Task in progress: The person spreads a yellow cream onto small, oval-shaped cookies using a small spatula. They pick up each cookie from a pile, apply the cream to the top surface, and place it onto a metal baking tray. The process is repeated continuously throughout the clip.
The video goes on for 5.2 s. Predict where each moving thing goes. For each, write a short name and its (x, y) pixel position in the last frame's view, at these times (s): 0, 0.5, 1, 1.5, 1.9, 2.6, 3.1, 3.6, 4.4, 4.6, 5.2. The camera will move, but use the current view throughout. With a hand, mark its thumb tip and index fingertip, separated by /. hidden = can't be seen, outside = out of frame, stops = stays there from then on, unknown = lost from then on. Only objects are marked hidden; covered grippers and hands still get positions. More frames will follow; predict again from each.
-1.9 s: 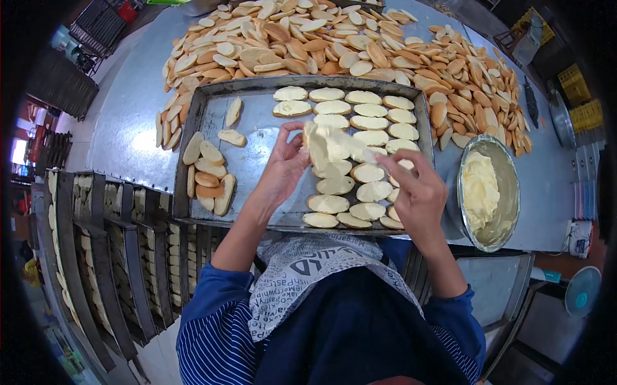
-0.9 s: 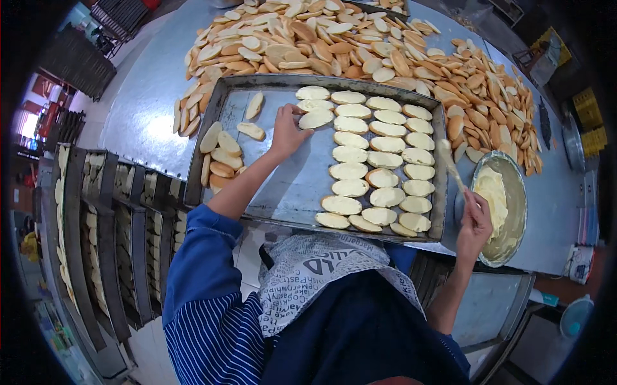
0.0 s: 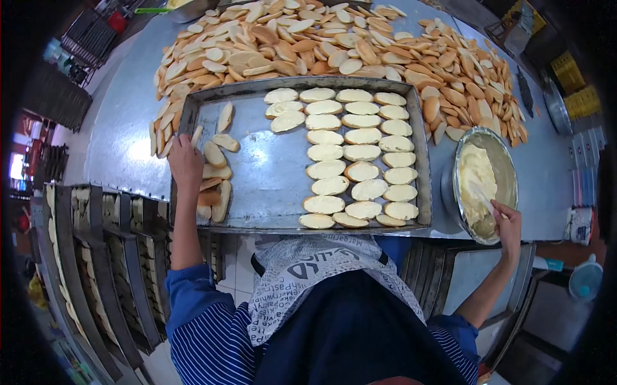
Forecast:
small cream-coated spatula: (485, 200) (493, 198) (500, 199) (386, 161) (350, 151) (352, 176) (358, 131) (346, 179) (352, 182) (346, 154) (400, 166)
long oval cookie: (197, 138) (295, 137) (275, 119) (312, 147) (323, 149) (296, 135) (319, 151) (295, 136) (290, 137) (302, 139) (276, 147)
left hand: (195, 148)/(191, 138) (289, 134)/(297, 108) (273, 129)/(275, 115) (297, 142)/(316, 139) (309, 146)/(325, 138) (288, 142)/(299, 130) (309, 153)/(315, 133) (290, 142)/(288, 122) (284, 139)/(286, 118) (295, 140)/(293, 123) (274, 147)/(264, 134)
right hand: (496, 211)/(493, 203) (500, 211)/(499, 202) (505, 215)/(506, 206) (411, 184)/(406, 171) (380, 181)/(369, 163) (394, 196)/(373, 175) (387, 165)/(370, 142) (387, 202)/(365, 180) (382, 189)/(372, 176) (391, 185)/(367, 159) (421, 189)/(413, 170)

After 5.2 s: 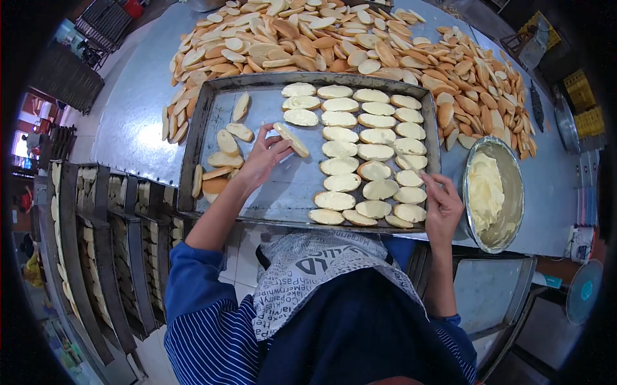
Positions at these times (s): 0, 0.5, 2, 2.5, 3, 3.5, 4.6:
small cream-coated spatula: (413, 167) (477, 172) (418, 152) (358, 154) (368, 168) (376, 133) (404, 160)
small oval cookie: (240, 132) (240, 132) (317, 127) (330, 132) (317, 128) (332, 144) (285, 147)
left hand: (288, 141)/(278, 127) (291, 144)/(282, 127) (305, 118)/(324, 115) (316, 129)/(332, 122) (303, 125)/(312, 107) (319, 136)/(327, 119) (283, 152)/(274, 138)
right hand: (431, 192)/(425, 172) (484, 207)/(486, 193) (432, 182)/(429, 167) (390, 191)/(377, 165) (406, 197)/(387, 173) (409, 174)/(389, 147) (433, 196)/(426, 173)

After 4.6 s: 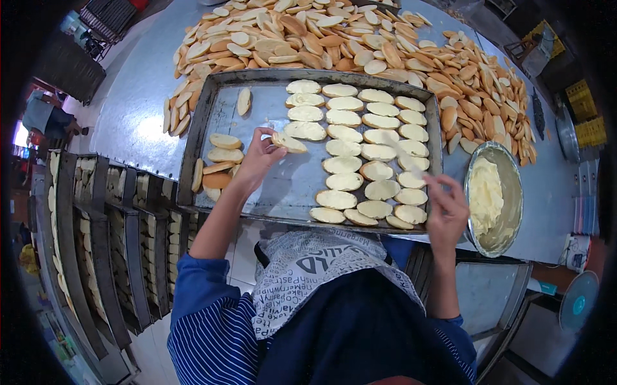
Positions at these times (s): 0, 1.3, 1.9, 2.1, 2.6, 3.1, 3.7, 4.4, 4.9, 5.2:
small cream-coated spatula: (409, 162) (503, 199) (400, 155) (383, 151) (485, 200) (485, 216) (491, 215) (366, 157) (364, 170) (375, 146)
small oval cookie: (289, 143) (306, 146) stops
oval cookie: (226, 141) (245, 120) (312, 123) (328, 124) (316, 124) (311, 122) (324, 124) (341, 134) (326, 125) (340, 143)
left hand: (287, 148)/(279, 134) (249, 124)/(231, 112) (296, 117)/(314, 117) (311, 121)/(329, 119) (291, 127)/(304, 118) (287, 122)/(300, 116) (303, 128)/(316, 121) (324, 134)/(336, 121) (312, 128)/(327, 114) (322, 138)/(339, 124)
right hand: (435, 199)/(430, 176) (509, 220)/(509, 211) (415, 183)/(407, 170) (403, 181)/(397, 164) (494, 209)/(493, 199) (497, 234)/(496, 224) (497, 231)/(495, 223) (398, 193)/(385, 165) (405, 195)/(387, 170) (406, 175)/(390, 153)

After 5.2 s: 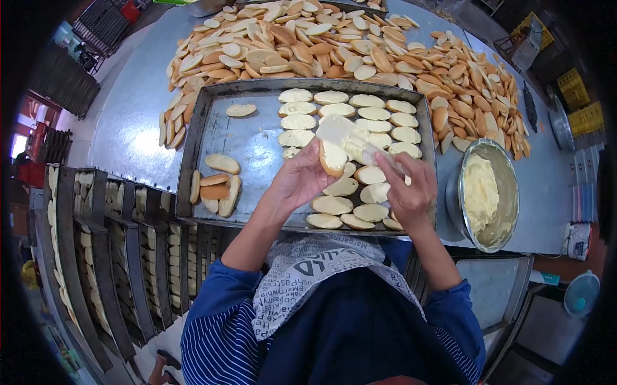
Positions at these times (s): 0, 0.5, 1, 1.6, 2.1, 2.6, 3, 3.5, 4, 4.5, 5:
small cream-coated spatula: (366, 150) (376, 131) (360, 155) (401, 166) (494, 195) (484, 209) (493, 201) (473, 181) (386, 154) (374, 171) (478, 202)
oval cookie: (332, 149) (327, 144) (314, 147) (281, 171) (293, 173) stops
oval cookie: (222, 164) (222, 164) (222, 164) (222, 164) (222, 164) (234, 167) (227, 141) (298, 137) (344, 143) (323, 136) (320, 139)
left hand: (313, 146)/(330, 131) (314, 148)/(323, 126) (308, 151)/(306, 128) (281, 179)/(272, 159) (287, 185)/(281, 163) (238, 165)/(236, 151) (229, 149)/(221, 142) (280, 132)/(294, 129) (325, 141)/(338, 134) (302, 135)/(320, 130) (291, 139)/(309, 131)
right hand: (399, 177)/(381, 157) (401, 166)/(386, 140) (401, 191)/(380, 166) (427, 197)/(423, 176) (496, 218)/(500, 206) (483, 215)/(481, 207) (500, 217)/(499, 210) (481, 199)/(479, 191) (404, 184)/(404, 166) (410, 199)/(395, 176) (484, 206)/(481, 198)

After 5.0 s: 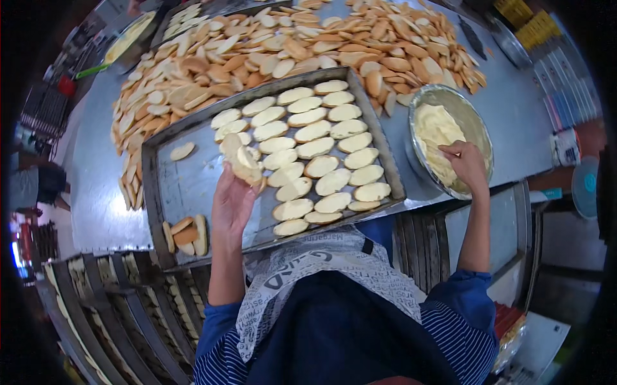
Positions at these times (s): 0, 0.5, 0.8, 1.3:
small cream-coated spatula: (444, 152) (450, 163) (454, 173) (383, 150)
oval cookie: (242, 160) (250, 158) (255, 158) (298, 154)
left hand: (224, 166)/(241, 150) (230, 163)/(244, 149) (234, 163)/(248, 150) (277, 157)/(290, 146)
right hand: (451, 154)/(446, 147) (471, 172)/(464, 163) (471, 179)/(465, 172) (414, 169)/(406, 157)

